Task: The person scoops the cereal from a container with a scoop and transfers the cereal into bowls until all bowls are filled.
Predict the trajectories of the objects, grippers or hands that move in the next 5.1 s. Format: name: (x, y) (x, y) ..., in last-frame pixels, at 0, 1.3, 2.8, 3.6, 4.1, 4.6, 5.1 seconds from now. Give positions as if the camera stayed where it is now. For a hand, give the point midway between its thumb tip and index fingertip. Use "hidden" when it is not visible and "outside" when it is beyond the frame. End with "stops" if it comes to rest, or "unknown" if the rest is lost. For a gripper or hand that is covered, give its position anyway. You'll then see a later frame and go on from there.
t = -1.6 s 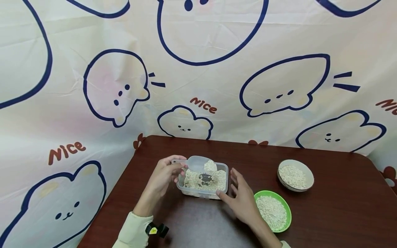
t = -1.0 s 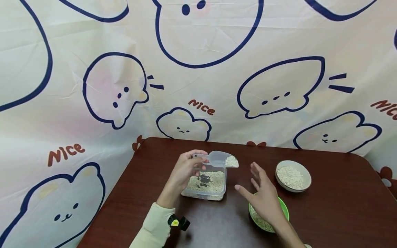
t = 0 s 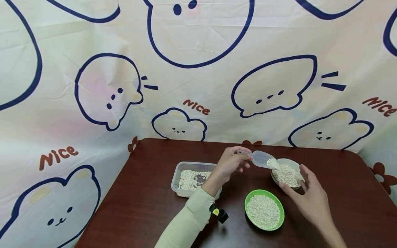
translucent plastic scoop: (261, 158) (275, 157) (226, 157) (187, 164) (181, 166) (179, 168) (189, 169)
left hand: (248, 154) (266, 152) (211, 155) (173, 163) (170, 163) (169, 165) (180, 165)
right hand: (287, 173) (294, 178) (300, 175) (258, 171) (228, 180) (214, 185) (211, 185)

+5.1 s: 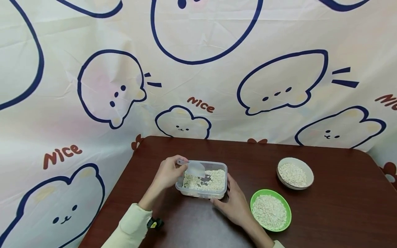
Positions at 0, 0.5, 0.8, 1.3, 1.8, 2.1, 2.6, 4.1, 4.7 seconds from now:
translucent plastic scoop: (193, 168) (206, 169) (209, 171) (208, 171) (201, 169) (196, 166) (195, 163) (259, 156) (275, 156)
left hand: (184, 164) (196, 167) (200, 169) (197, 168) (187, 167) (181, 165) (179, 162) (242, 151) (264, 151)
right hand: (215, 185) (216, 183) (215, 182) (216, 182) (217, 182) (219, 180) (223, 178) (284, 172) (300, 176)

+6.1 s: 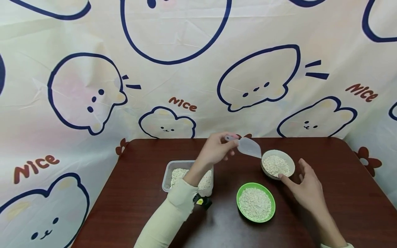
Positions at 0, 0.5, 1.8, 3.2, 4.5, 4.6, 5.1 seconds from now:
translucent plastic scoop: (247, 146) (208, 149) (186, 175) (188, 175) (219, 151) (225, 151) (252, 149)
left hand: (235, 141) (194, 146) (174, 173) (173, 174) (203, 150) (209, 148) (238, 145)
right hand: (286, 166) (266, 165) (205, 184) (206, 181) (240, 167) (246, 166) (274, 165)

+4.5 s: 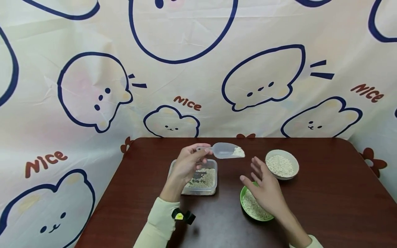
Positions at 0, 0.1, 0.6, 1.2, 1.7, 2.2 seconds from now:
translucent plastic scoop: (223, 150) (229, 149) (256, 148) (269, 151) (272, 151) (247, 147)
left hand: (207, 148) (213, 147) (242, 144) (262, 146) (265, 147) (235, 141)
right hand: (244, 166) (250, 165) (278, 164) (288, 169) stops

